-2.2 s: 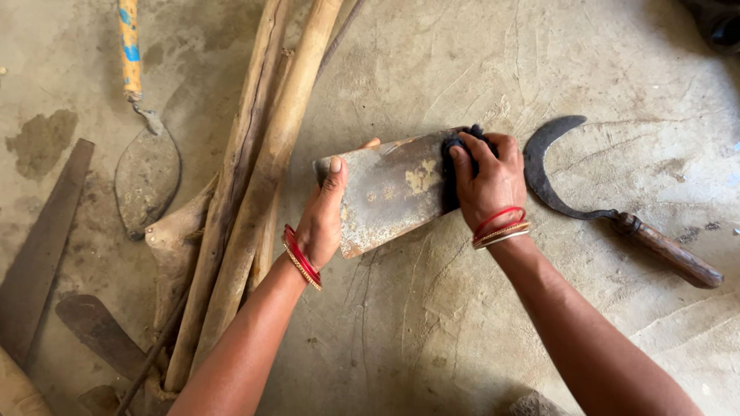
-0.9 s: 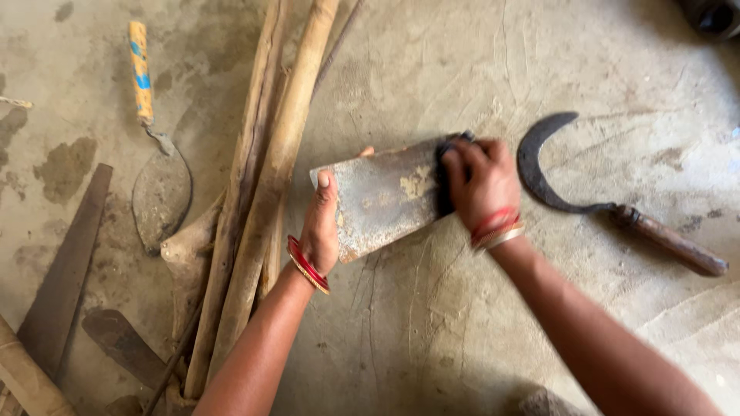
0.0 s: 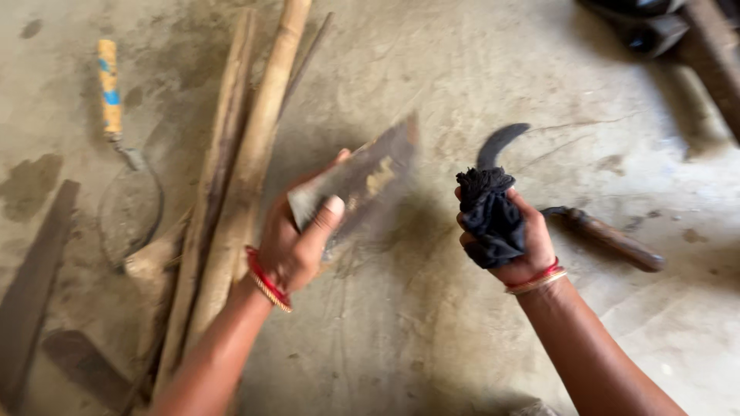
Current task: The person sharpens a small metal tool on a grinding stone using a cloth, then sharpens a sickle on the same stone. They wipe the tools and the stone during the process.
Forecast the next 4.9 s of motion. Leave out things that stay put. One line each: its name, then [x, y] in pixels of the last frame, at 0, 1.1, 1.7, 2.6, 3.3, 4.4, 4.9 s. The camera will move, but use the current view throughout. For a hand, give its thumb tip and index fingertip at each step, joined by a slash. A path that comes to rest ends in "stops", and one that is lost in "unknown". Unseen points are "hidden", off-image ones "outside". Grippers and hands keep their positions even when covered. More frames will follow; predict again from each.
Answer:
rectangular metal plastering trowel with wooden handle: [358, 187] [396, 190] [395, 187] [398, 188] [400, 184] stops
black cloth: [490, 217] [408, 170] [411, 156] [422, 262] stops
curved sickle with wooden handle: [548, 211] [548, 211] [548, 211] [515, 204] [512, 169] [503, 176] [513, 149]
left hand: [339, 204]/[346, 161] [400, 176]/[382, 164] [399, 175]/[382, 160] [403, 177]/[389, 166] [405, 174]/[393, 156] stops
right hand: [503, 186]/[467, 184] [425, 180]/[416, 160] [428, 153]/[424, 145] [560, 219]/[574, 200] [513, 213]/[526, 235] [514, 209]/[528, 232] [515, 198]/[530, 227]

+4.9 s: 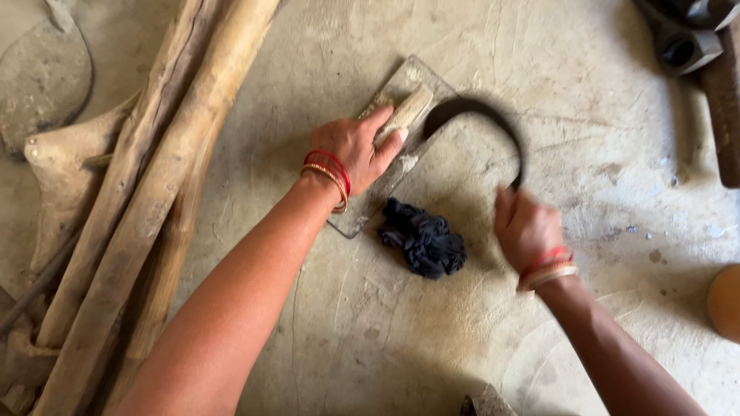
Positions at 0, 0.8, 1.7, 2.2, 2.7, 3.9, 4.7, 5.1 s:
curved sickle with wooden handle: [518, 143] [511, 149] [502, 152] [491, 157] [504, 146] [514, 139] [525, 125] [533, 118]
right hand: [498, 192]/[502, 223] [499, 195]/[503, 223] [499, 189]/[503, 222] [486, 193]/[483, 226] [488, 184]/[488, 207] [510, 177]/[501, 209] [517, 168]/[511, 199] [504, 166]/[491, 199]

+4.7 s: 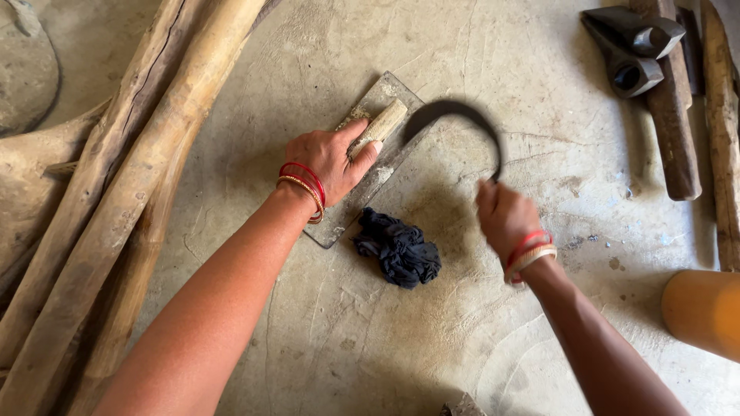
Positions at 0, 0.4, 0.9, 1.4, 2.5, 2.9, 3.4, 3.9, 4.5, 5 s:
curved sickle with wooden handle: [496, 140] [505, 133] [511, 130] [514, 132] [514, 126] [490, 144] [500, 140] [498, 145] [504, 141] [542, 172]
left hand: [377, 145]/[364, 122] [377, 145]/[364, 124] [376, 144]/[363, 120] [376, 144]/[363, 121] [374, 145]/[361, 121] [372, 143]/[360, 118] [374, 142]/[362, 118] [374, 141]/[361, 116] [377, 144]/[362, 116] [352, 169]/[385, 147]
right hand: [489, 179]/[484, 210] [477, 178]/[465, 210] [484, 173]/[476, 203] [497, 177]/[498, 204] [492, 175]/[494, 205] [475, 192]/[478, 219] [480, 189]/[479, 220] [487, 194]/[486, 223] [484, 190]/[480, 224] [517, 222]/[506, 233]

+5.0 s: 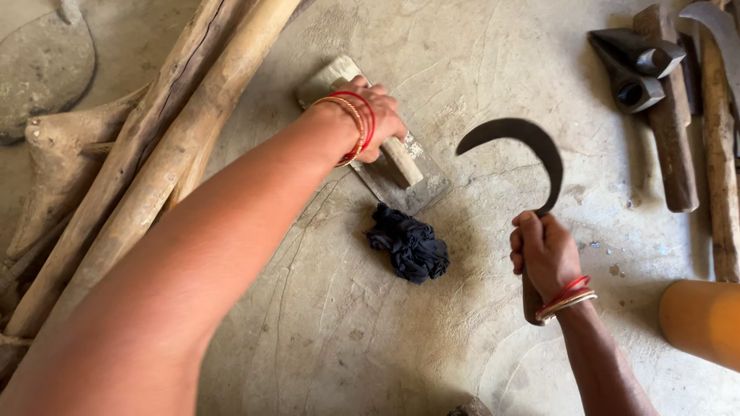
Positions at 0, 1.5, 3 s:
curved sickle with wooden handle: [554, 169] [541, 164] [501, 126]
left hand: [368, 159]/[400, 140] [397, 120]/[337, 72] [402, 106]/[396, 61]
right hand: [527, 216]/[516, 228] [517, 211]/[511, 235] [485, 172]/[493, 199]

